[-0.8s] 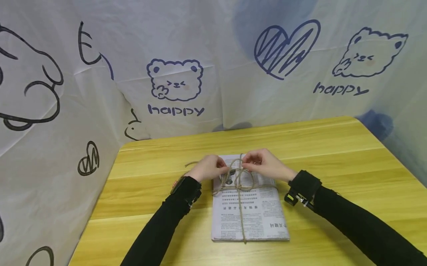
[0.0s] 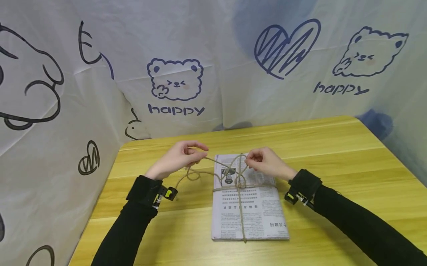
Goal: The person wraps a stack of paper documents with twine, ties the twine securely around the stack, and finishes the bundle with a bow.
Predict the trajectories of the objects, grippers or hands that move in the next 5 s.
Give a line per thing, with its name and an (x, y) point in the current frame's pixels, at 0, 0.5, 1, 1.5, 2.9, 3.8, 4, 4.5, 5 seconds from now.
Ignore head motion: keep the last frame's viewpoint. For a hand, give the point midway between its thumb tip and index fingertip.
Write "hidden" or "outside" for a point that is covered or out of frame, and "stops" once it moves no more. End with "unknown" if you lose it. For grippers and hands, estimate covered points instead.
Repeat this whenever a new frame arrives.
left hand: (206, 152) (197, 168) (202, 164) (225, 161) (204, 158) (202, 158) stops
right hand: (243, 162) (242, 158) (240, 158) (239, 157) (209, 206) (220, 204) (232, 198) (282, 188) (258, 193)

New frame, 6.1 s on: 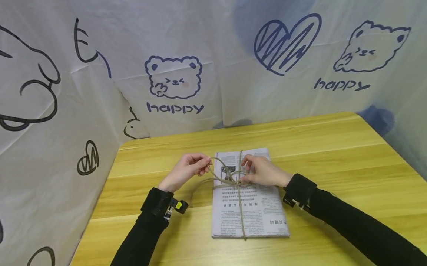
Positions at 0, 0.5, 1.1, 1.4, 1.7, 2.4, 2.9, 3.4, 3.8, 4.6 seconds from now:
left hand: (210, 161) (211, 163) (213, 164) (215, 164) (213, 164) (202, 187) (206, 169) (232, 166) (233, 168) (236, 178)

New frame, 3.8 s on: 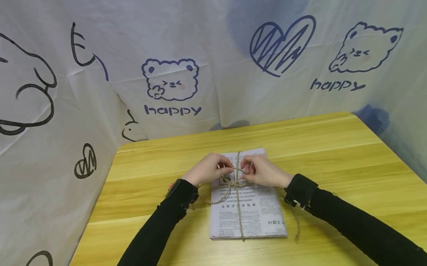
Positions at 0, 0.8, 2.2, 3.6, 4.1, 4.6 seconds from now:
left hand: (231, 169) (233, 179) (232, 177) (227, 169) stops
right hand: (239, 172) (241, 174) (239, 172) (240, 173) (243, 176) (241, 193)

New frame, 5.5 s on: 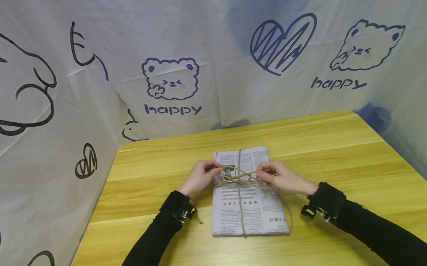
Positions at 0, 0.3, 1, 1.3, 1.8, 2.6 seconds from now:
left hand: (221, 167) (214, 169) (203, 174) (198, 176) (196, 182) (195, 182)
right hand: (254, 176) (263, 171) (272, 165) (275, 171) (279, 180) (277, 171)

